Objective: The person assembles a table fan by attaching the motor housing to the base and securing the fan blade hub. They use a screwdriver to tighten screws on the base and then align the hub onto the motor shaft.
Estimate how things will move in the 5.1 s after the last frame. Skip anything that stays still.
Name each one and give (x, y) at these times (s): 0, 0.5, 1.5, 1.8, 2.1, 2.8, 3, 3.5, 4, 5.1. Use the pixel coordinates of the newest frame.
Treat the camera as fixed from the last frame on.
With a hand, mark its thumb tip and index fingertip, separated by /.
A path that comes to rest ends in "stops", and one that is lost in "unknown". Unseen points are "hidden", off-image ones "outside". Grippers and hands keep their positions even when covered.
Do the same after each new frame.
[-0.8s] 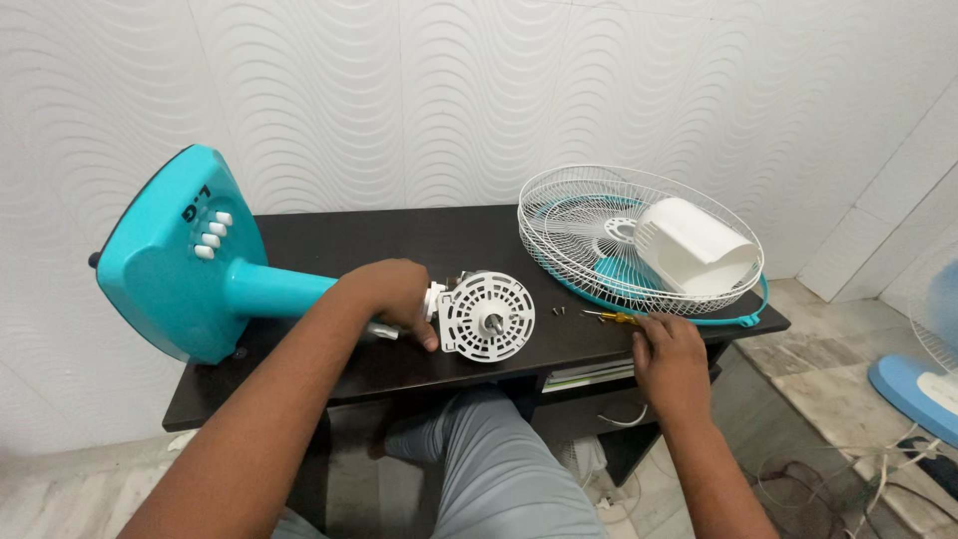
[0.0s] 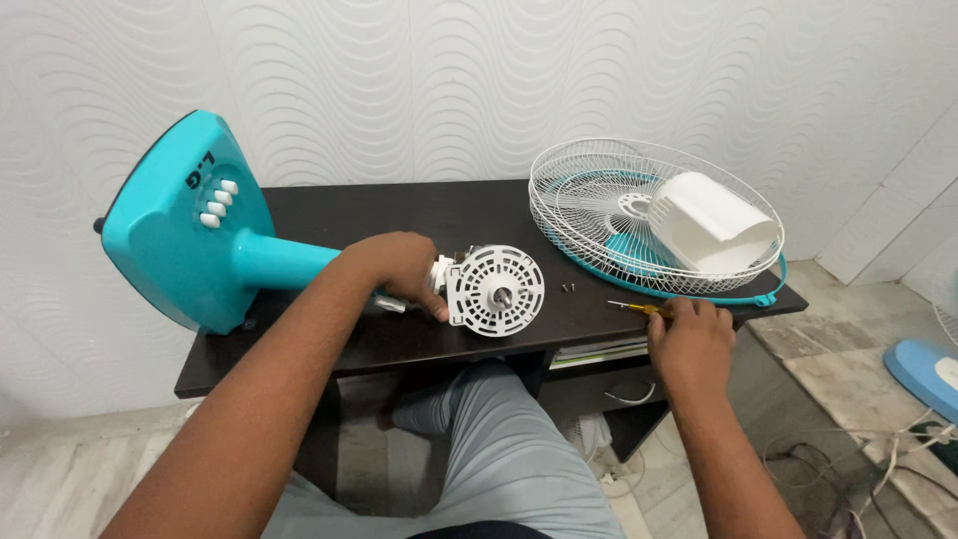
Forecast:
yellow screwdriver: (647, 308) (652, 306) (645, 312) (647, 314) (652, 314) (544, 331) (545, 329) (542, 328) (542, 324) (542, 333)
left hand: (438, 324)/(412, 295) (438, 326)/(413, 294) (439, 325)/(414, 298) (438, 325)/(415, 297) (437, 325)/(415, 296) (432, 324)/(406, 297) (431, 325)/(408, 295) (432, 326)/(409, 300) (436, 331)/(409, 299) (435, 337)/(448, 269)
right hand: (654, 316)/(669, 307) (661, 316)/(667, 302) (645, 318)/(657, 315) (648, 320)/(660, 317) (654, 321)/(664, 320) (543, 343)/(546, 318) (543, 340)/(546, 319) (541, 340)/(538, 316) (546, 330)/(560, 317) (541, 347)/(554, 333)

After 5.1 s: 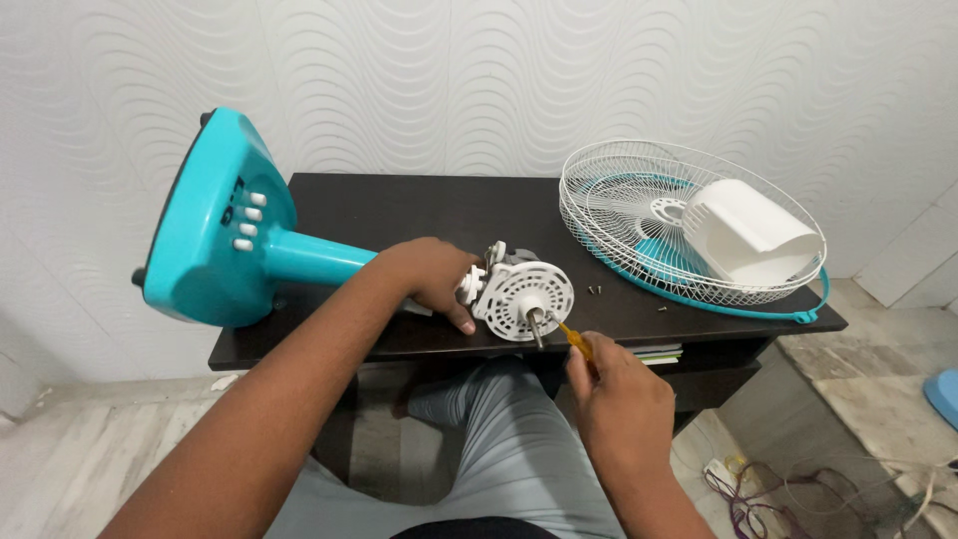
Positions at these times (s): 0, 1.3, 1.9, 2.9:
left hand: (463, 335)/(479, 268) (459, 324)/(463, 292) (455, 318)/(457, 295) (447, 307)/(458, 292)

